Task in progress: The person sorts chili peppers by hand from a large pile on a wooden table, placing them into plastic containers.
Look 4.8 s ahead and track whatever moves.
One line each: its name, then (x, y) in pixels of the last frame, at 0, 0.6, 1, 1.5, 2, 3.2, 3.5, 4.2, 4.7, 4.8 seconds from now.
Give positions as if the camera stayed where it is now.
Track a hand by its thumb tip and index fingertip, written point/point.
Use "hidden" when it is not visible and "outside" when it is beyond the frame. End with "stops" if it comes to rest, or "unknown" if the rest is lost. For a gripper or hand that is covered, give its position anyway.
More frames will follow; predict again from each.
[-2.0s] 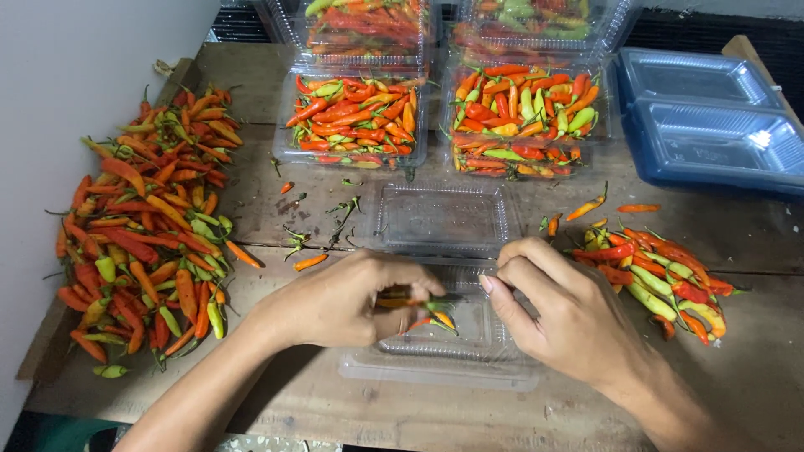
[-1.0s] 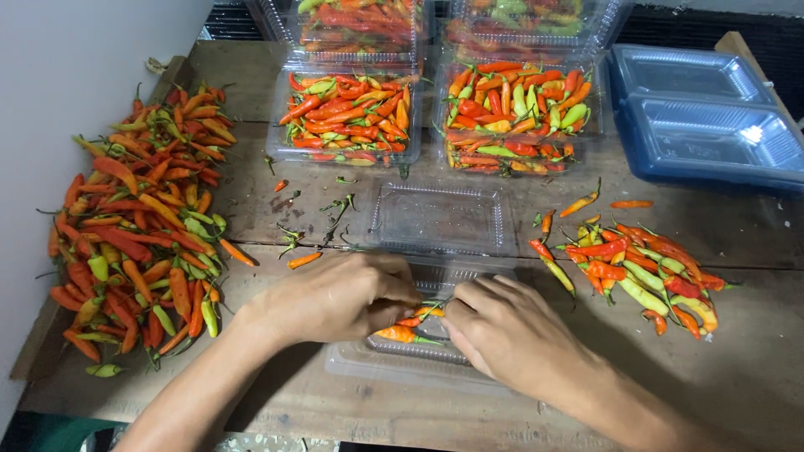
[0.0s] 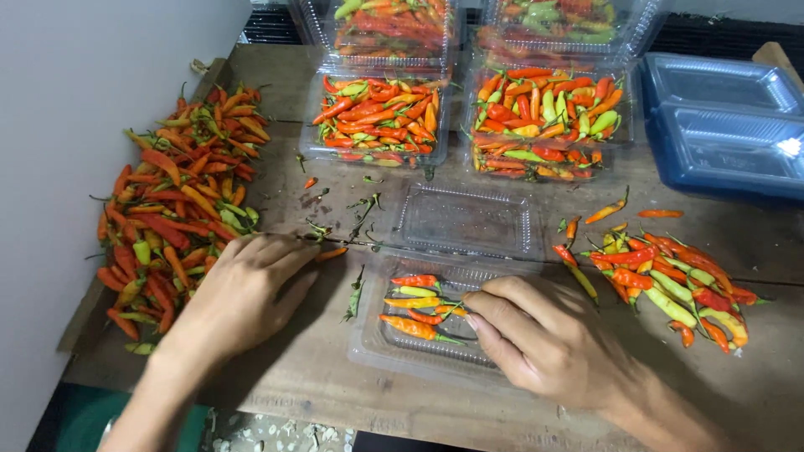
small stemless orange chili: (330, 254) (406, 260) hidden hidden hidden hidden hidden hidden hidden hidden
handful of orange and green chilies: hidden hidden hidden hidden (253, 238) (292, 186) (432, 266) (438, 258) (431, 256) (424, 251)
short pale green chili: hidden hidden hidden hidden hidden hidden hidden (464, 280) (499, 276) (501, 276)
left hand: (314, 280)/(317, 249) (389, 273)/(390, 259) (578, 300)/(627, 264) (207, 276)/(257, 205) (238, 242)/(259, 216) (293, 179)/(308, 183) (442, 256)/(447, 272) (457, 257)/(450, 282) (453, 262)/(470, 255) (446, 250)/(461, 245)
right hand: (474, 320)/(465, 305) (495, 298)/(494, 284) (642, 307)/(659, 269) (577, 312)/(576, 281) (568, 304)/(564, 280) (516, 300)/(510, 274) (497, 294)/(491, 233) (493, 307)/(490, 285) (499, 290)/(507, 303) (506, 293)/(515, 302)

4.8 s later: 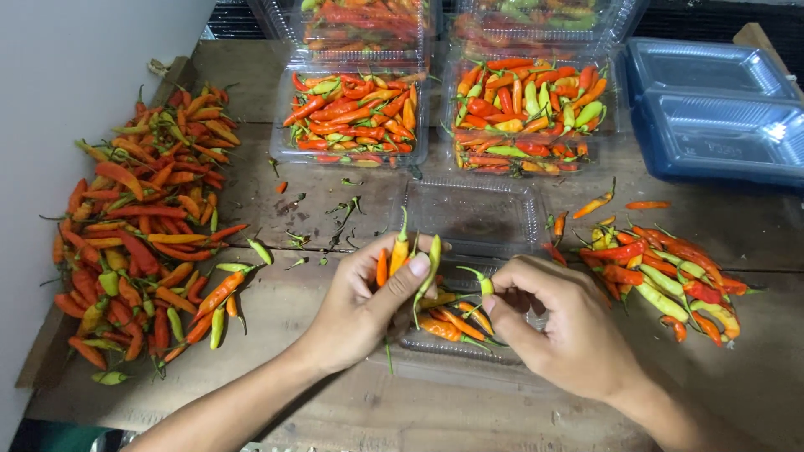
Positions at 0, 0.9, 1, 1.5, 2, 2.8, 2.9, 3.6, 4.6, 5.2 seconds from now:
clear plastic clamshell container: (465, 269) (465, 269) (465, 269) (465, 269) (465, 269) (468, 279) (470, 278) (471, 277) (424, 283) (424, 283)
handful of orange and green chilies: (402, 264) (394, 277) (388, 276) (365, 245) (417, 311) (411, 314) (412, 314) (401, 312) (429, 282) (512, 237)
slender pale green chili: (432, 264) (480, 267) (482, 268) (472, 273) (472, 286) (467, 292) (467, 292) (467, 293) (454, 292) (454, 292)
short pale green chili: (485, 285) (471, 323) stops
left hand: (425, 262)/(441, 254) (429, 289)/(450, 257) (422, 294)/(450, 260) (408, 251)/(423, 256) (424, 330)/(425, 322) (404, 322)/(399, 324) (410, 324)/(404, 319) (386, 317)/(392, 313) (432, 313)/(415, 308) (552, 259)/(511, 263)
right hand: (491, 302)/(501, 311) (489, 301)/(489, 302) (491, 302)/(495, 301) (497, 302)/(506, 303) (497, 298)/(497, 279) (500, 302)/(496, 289) (500, 303)/(495, 290) (503, 302)/(497, 293) (577, 260)/(564, 266) (591, 244)/(592, 242)

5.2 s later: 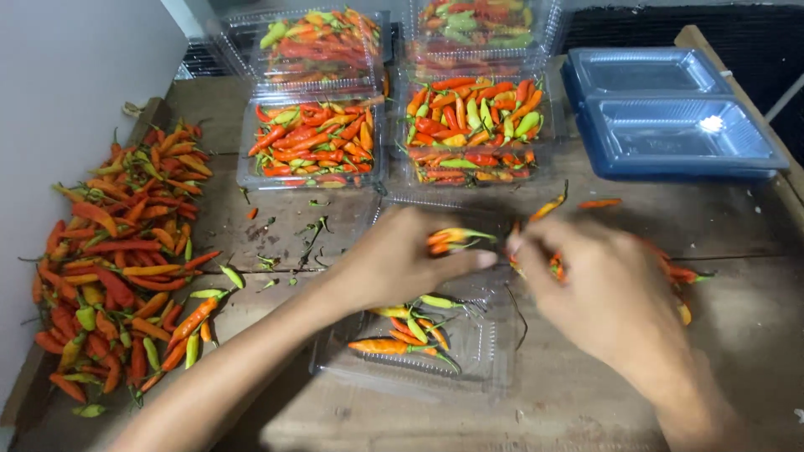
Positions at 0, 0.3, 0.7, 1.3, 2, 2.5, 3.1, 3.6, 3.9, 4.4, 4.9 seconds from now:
handful of orange and green chilies: (450, 240) (369, 258) (357, 259) (301, 229) (362, 281) (314, 253) (307, 252) (310, 253) (305, 251) (310, 258) (342, 287)
plump light green chili: hidden (366, 288) (370, 291) (393, 293) (378, 318) (367, 336) stops
tapered orange chili: hidden hidden hidden hidden (368, 325) (393, 325) (392, 316) (390, 321) (388, 323) (385, 324) (374, 317)
small red-orange chili: hidden hidden hidden hidden (377, 291) (329, 265) (321, 262) (326, 266) (319, 265) (325, 276) (355, 296)
left hand: (486, 258)/(452, 265) (389, 245)/(393, 261) (377, 235)/(393, 246) (315, 203)/(342, 207) (370, 254)/(388, 271) (313, 228)/(336, 245) (361, 248)/(325, 256) (375, 271)/(328, 258) (365, 250)/(322, 263) (383, 271)/(329, 271) (329, 243)/(356, 282)
right hand: (520, 241)/(526, 238) (464, 269)/(483, 269) (391, 355)/(406, 352) (409, 316)/(414, 326) (365, 351)/(383, 347) (405, 348)/(410, 341) (413, 333)/(431, 344) (410, 340)/(427, 345) (408, 342)/(426, 346) (396, 339)/(404, 329) (394, 337)/(403, 326)

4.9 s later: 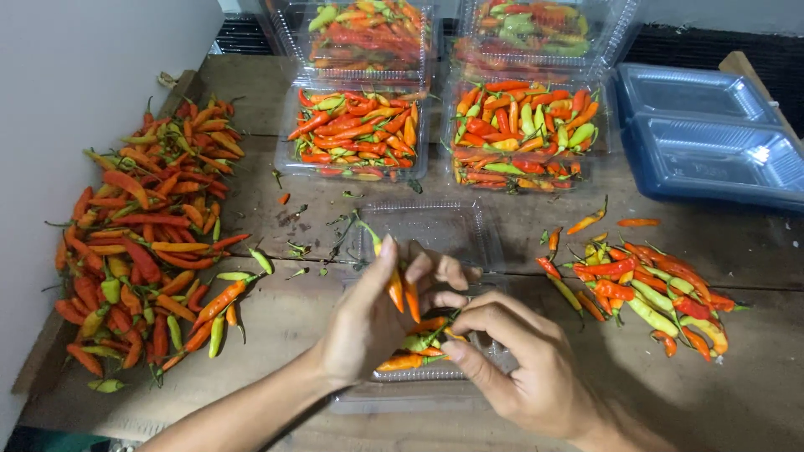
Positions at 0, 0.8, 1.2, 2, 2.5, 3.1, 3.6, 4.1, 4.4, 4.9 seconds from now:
handful of orange and green chilies: (400, 289) (408, 272) (384, 317) (396, 338) (396, 341) hidden hidden hidden hidden hidden
small red-orange chili: (412, 300) (467, 282) hidden hidden hidden hidden hidden hidden hidden hidden
left hand: (390, 242)/(413, 285) (434, 277)/(412, 277) (399, 322)/(405, 319) (413, 354)/(422, 341) (412, 358)/(421, 349) (422, 340)/(442, 329) (444, 358)/(443, 361) (435, 362)/(425, 345) (454, 380)/(428, 344) (243, 341)/(257, 251)
right hand: (450, 346)/(456, 335) (486, 297)/(488, 287) (480, 307)/(462, 302) (445, 358)/(438, 318) (471, 357)/(469, 345) (460, 363)/(471, 354) (481, 330)/(478, 322) (442, 434)/(483, 403) (446, 423)/(480, 400) (446, 408)/(489, 399)

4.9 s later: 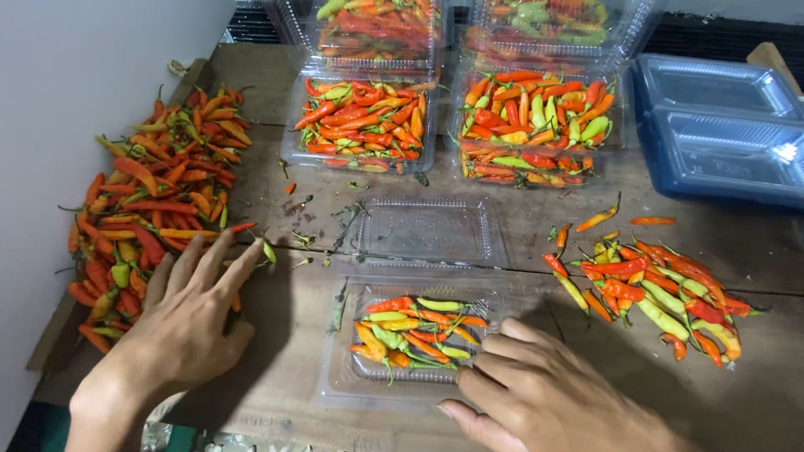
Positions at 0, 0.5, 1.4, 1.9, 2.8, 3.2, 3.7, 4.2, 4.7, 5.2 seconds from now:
handful of mixed-color chilies: (229, 286) (233, 262) (237, 267) (274, 230) (431, 319) (425, 317) (419, 312) (386, 291) (393, 286) (418, 306)
pointed yellow-green chili: hidden hidden hidden hidden hidden hidden hidden hidden (406, 277) (446, 298)
left hand: (246, 331)/(260, 242) (259, 265)/(246, 207) (268, 277)/(261, 252) (285, 180)/(293, 186) (405, 233)/(469, 260) (426, 241)/(464, 272) (457, 267)/(453, 280) (403, 273)/(426, 249) (407, 260)/(430, 236) (444, 274)/(450, 272)
right hand: (442, 407)/(486, 399) (442, 397)/(484, 397) (445, 394)/(482, 395) (451, 373)/(476, 376) (466, 360)/(437, 325) (453, 378)/(445, 357) (539, 288)/(513, 234) (513, 306)/(482, 290) (451, 366)/(443, 349) (471, 348)/(488, 345)

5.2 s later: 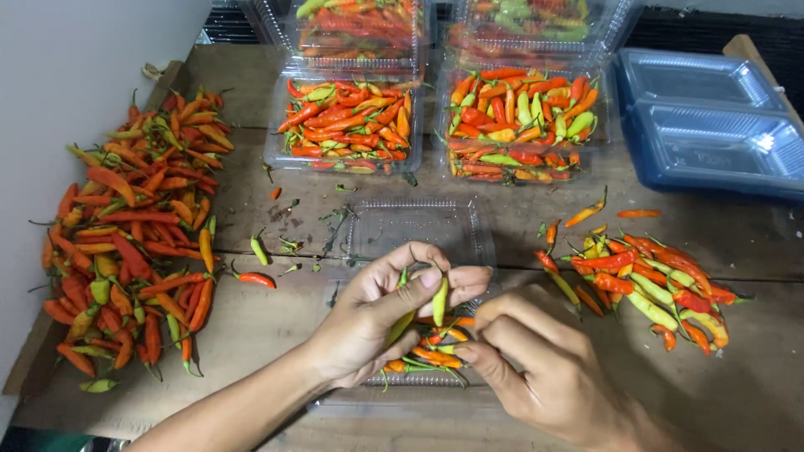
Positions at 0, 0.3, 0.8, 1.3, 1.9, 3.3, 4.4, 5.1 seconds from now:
handful of mixed-color chilies: (412, 310) (415, 317) (406, 312) (408, 302) (408, 331) hidden hidden hidden
pointed yellow-green chili: (440, 301) (448, 307) (442, 306) (449, 348) hidden hidden hidden hidden
large orange-red chili: hidden hidden hidden (405, 302) (404, 325) (439, 264) (429, 318) (429, 318)
long yellow-green chili: hidden hidden hidden hidden (413, 339) (456, 363) stops
small curved red chili: (256, 279) (256, 279) (256, 279) (256, 279) (256, 279) (256, 279) (267, 268) (273, 222)
small lime-green chili: (259, 251) (259, 251) (259, 251) (259, 251) (259, 251) (259, 251) (258, 246) (289, 239)
left hand: (437, 277)/(442, 274) (436, 279)/(442, 286) (430, 279)/(435, 284) (462, 320)/(431, 309) (390, 240)/(440, 251) (408, 280)/(416, 248) (261, 272)/(272, 240) (271, 247)/(283, 249)
right hand: (467, 351)/(483, 346) (472, 321)/(468, 289) (522, 265)/(555, 300) (502, 286)/(526, 302) (456, 352)/(434, 317) (506, 328)/(499, 338) (489, 305)/(487, 281) (482, 312)/(474, 296)

